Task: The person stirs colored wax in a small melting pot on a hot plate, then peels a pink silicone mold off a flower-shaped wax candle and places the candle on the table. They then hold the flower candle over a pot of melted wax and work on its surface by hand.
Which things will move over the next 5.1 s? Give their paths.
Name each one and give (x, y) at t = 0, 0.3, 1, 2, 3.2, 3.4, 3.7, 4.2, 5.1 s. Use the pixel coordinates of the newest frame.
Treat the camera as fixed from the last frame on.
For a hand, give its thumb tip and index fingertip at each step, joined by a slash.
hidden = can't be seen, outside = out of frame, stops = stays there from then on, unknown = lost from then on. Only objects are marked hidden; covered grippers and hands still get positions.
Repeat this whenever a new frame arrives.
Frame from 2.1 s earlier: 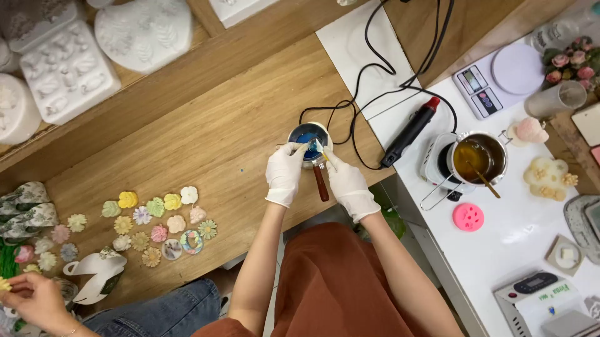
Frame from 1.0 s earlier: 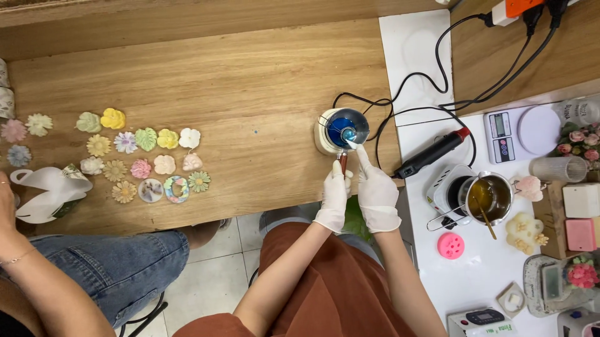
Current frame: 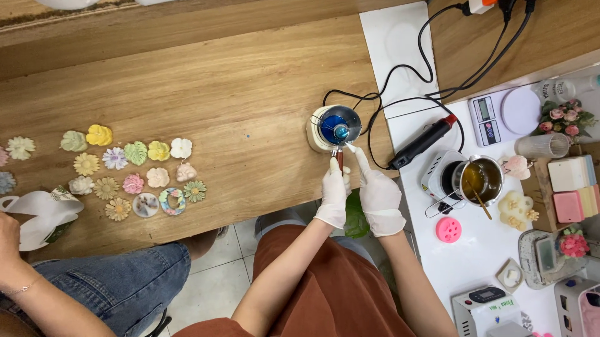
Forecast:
small steel melting pot with wooden handle: (339, 125) (336, 124) (331, 122) (332, 118) (326, 109) (326, 109) (326, 109) (326, 109) (319, 111)
yellow-handled palette knife: (353, 149) (354, 150) (347, 142) (356, 168) (314, 145) (310, 143) (306, 142) (300, 144) (337, 135)
left hand: (331, 159)/(346, 172) (329, 157)/(344, 170) (323, 156)/(338, 167) (324, 153)/(341, 163) (303, 154)/(298, 123) (305, 159)/(297, 123) (309, 157)/(299, 127) (299, 153)/(292, 125) (327, 156)/(338, 161)
right hand: (366, 175)/(360, 146) (368, 174)/(362, 148) (352, 154)/(345, 138) (358, 180)/(355, 164) (307, 162)/(318, 144) (303, 159)/(314, 142) (302, 158)/(310, 142) (297, 157)/(302, 141) (342, 149)/(339, 134)

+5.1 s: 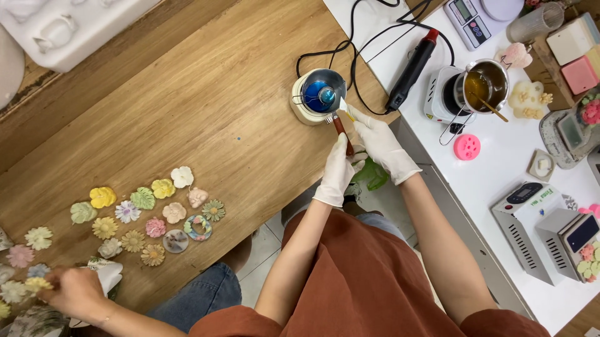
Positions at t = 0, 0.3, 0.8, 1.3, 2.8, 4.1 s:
small steel melting pot with wooden handle: (323, 92) (324, 89) (324, 93) (312, 91) (293, 124) (293, 124)
yellow-handled palette knife: (348, 111) (346, 110) (353, 103) (370, 157) (223, 158) (217, 167)
left hand: (341, 135)/(354, 137) (336, 134)/(349, 142) (336, 134)/(349, 143) (320, 130)/(337, 133) (243, 254)/(250, 244) (244, 259)/(251, 247)
right hand: (357, 125)/(349, 108) (359, 126)/(347, 108) (363, 124)/(356, 99) (376, 167)/(372, 146) (247, 163)/(221, 155) (243, 165)/(213, 160)

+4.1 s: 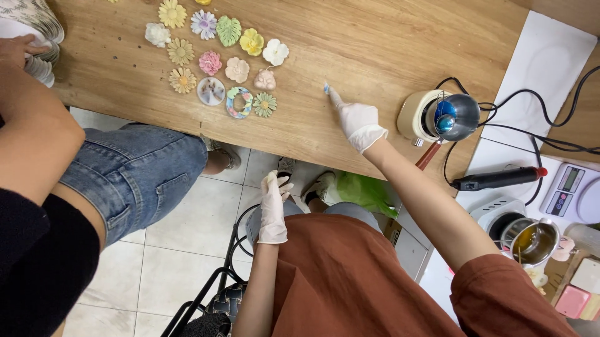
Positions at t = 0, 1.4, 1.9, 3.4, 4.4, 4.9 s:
yellow-handled palette knife: (328, 91) (314, 87) (306, 111) (315, 102) (330, 95) (307, 113)
right hand: (347, 110)/(332, 82) (336, 107)/(308, 86) (331, 116)/(304, 103) (331, 119)/(316, 93) (346, 121)/(325, 89) (324, 132)/(312, 108)

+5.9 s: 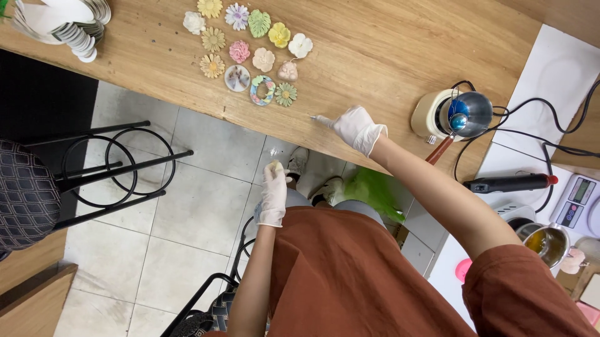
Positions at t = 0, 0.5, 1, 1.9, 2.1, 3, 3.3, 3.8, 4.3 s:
small steel melting pot with wooden handle: (470, 114) (470, 114) (470, 114) (470, 114) (470, 114) (470, 114) (470, 114) (470, 114) (447, 107)
yellow-handled palette knife: (317, 118) (311, 110) (310, 114) (307, 120) (307, 120) (488, 116) (484, 118) (476, 126) (466, 132)
left hand: (278, 164)/(278, 161) (278, 167)/(279, 165) (279, 163)/(281, 160) (313, 130)/(299, 111) (312, 129)/(301, 111) (461, 99)/(468, 87) (483, 87)/(457, 90) (447, 82)/(448, 109) (426, 126)/(410, 121)
right hand: (343, 122)/(315, 111) (336, 114)/(310, 103) (338, 115)/(307, 108) (312, 135)/(311, 123) (310, 135)/(309, 122) (480, 140)/(493, 119) (479, 150)/(492, 121) (465, 156)/(484, 128) (458, 153)/(475, 129)

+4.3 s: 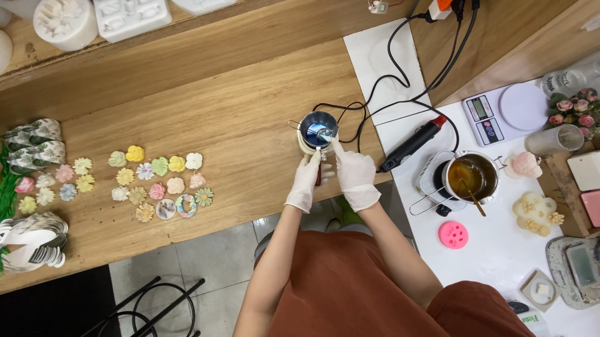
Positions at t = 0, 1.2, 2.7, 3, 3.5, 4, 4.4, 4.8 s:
small steel melting pot with wooden handle: (319, 129) (309, 129) (304, 130) stops
yellow-handled palette knife: (330, 139) (335, 152) (315, 133) (322, 139) (342, 154) (337, 152) (317, 136) (316, 137)
left hand: (317, 150)/(311, 152) (310, 154)/(321, 160) (305, 154)/(318, 161) (306, 153)/(318, 159) (305, 152)/(317, 157) (302, 155)/(314, 163) stops
right hand: (340, 156)/(333, 134) (343, 160)/(334, 150) (326, 157)/(318, 134) (334, 164)/(327, 141) (348, 162)/(342, 151) (346, 163)/(339, 146) (335, 136)/(322, 131) (326, 135)/(323, 135)

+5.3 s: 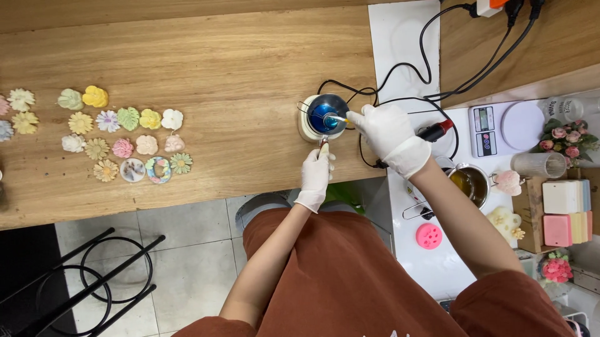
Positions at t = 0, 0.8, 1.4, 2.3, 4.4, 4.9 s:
small steel melting pot with wooden handle: (328, 114) (324, 114) (328, 115) (323, 118) (513, 112) (513, 112)
yellow-handled palette knife: (343, 120) (354, 130) (344, 130) (349, 149) (528, 236) (523, 232)
right hand: (358, 129)/(346, 119) (372, 152)/(359, 130) (363, 149)/(351, 126) (350, 162)/(352, 147) (495, 226)/(512, 235) (486, 221)/(505, 231)

